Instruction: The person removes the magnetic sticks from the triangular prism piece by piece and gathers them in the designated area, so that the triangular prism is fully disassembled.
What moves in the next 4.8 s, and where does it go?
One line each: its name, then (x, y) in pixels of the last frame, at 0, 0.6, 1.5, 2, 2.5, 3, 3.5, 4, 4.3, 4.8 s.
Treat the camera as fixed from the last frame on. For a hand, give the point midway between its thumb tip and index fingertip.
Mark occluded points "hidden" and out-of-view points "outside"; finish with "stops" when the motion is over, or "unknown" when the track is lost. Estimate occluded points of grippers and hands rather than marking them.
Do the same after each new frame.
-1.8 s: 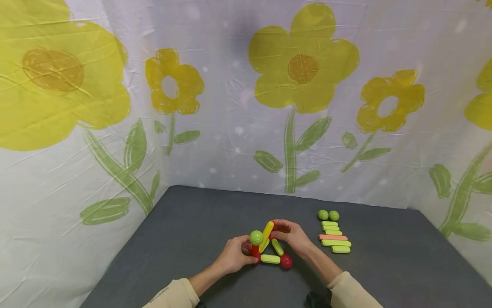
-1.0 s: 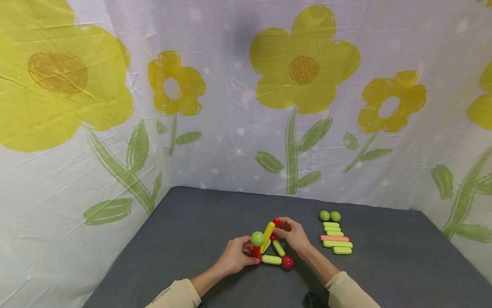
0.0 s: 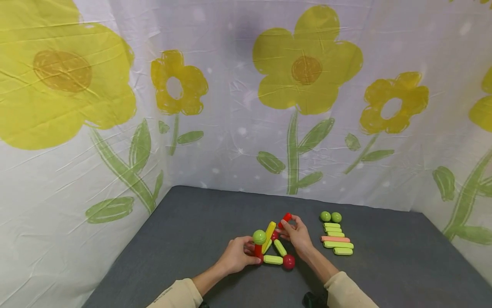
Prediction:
short red magnetic stick: (285, 220) (295, 225) (343, 238) (350, 253) (349, 258) (346, 258) (344, 257) stops
left hand: (255, 250) (254, 243) stops
right hand: (276, 218) (289, 220) (337, 232) (345, 247) (346, 254) (349, 256) (344, 254) (341, 253) (349, 251) (330, 236)

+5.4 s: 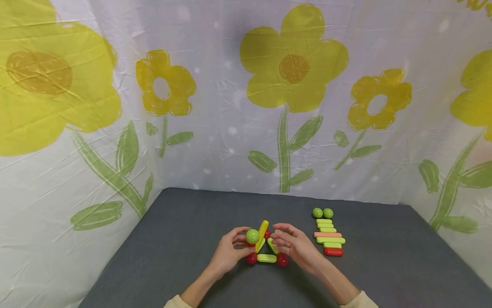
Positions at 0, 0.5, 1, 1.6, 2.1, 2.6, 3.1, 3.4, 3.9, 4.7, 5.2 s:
green magnetic ball: (252, 236) (252, 236) (253, 235) (264, 225) (288, 217) (314, 214) (338, 214) (342, 215) (340, 215) (338, 214) (336, 212)
right hand: (268, 227) (248, 230) (247, 229) (258, 220) (283, 212) (309, 209) (331, 209) stops

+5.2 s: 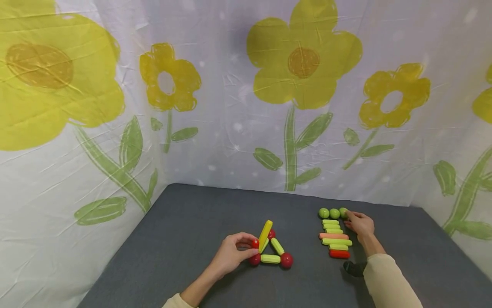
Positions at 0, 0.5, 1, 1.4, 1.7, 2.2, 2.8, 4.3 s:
long yellow magnetic stick: (264, 235) (264, 235) (264, 235) (264, 235) (264, 235) (264, 235) (265, 236) (285, 229)
left hand: (253, 244) (253, 244) (253, 248) (253, 248) (252, 249) (253, 249) (254, 250) (256, 255)
right hand: (342, 212) (350, 210) (335, 206) (318, 207) (302, 211) (277, 217) (261, 223) (279, 217)

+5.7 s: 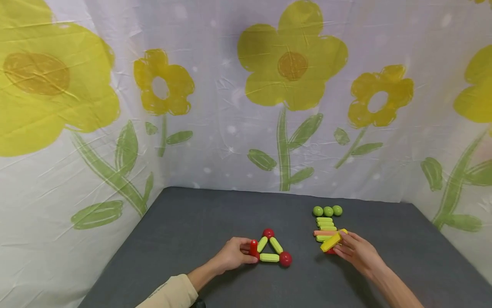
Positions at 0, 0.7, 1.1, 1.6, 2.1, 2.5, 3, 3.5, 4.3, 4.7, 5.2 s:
long yellow magnetic stick: (334, 240) (335, 256) (338, 258) (337, 255) stops
short red magnetic stick: (254, 248) (254, 248) (254, 248) (254, 248) (254, 248) (254, 248) (254, 248) (254, 248) (257, 247) (271, 241) (301, 239)
right hand: (332, 230) (340, 251) (341, 256) (341, 254) (347, 252) (327, 236) (279, 231) (248, 239) (248, 236) (263, 229) (293, 229)

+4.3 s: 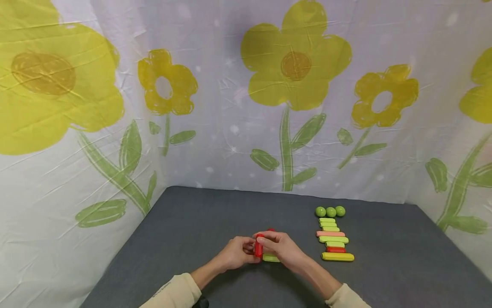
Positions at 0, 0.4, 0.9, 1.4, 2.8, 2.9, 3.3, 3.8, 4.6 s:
short red magnetic stick: (259, 246) (273, 241) (303, 240) (331, 243) (339, 263) stops
right hand: (250, 236) (265, 229) (295, 229) (324, 232) (339, 260) (340, 260) (341, 260) (341, 256) (287, 250)

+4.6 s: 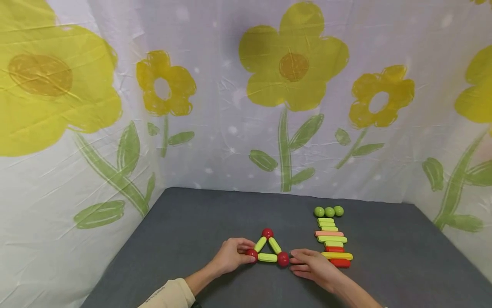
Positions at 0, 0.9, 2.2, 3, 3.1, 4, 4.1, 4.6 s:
red magnetic ball: (283, 259) (282, 259) (284, 257) (291, 251) (294, 251) (326, 234) (330, 232) (348, 225)
right hand: (286, 250) (271, 253) (274, 249) (282, 244) (284, 245) (319, 228) (322, 226) (340, 219)

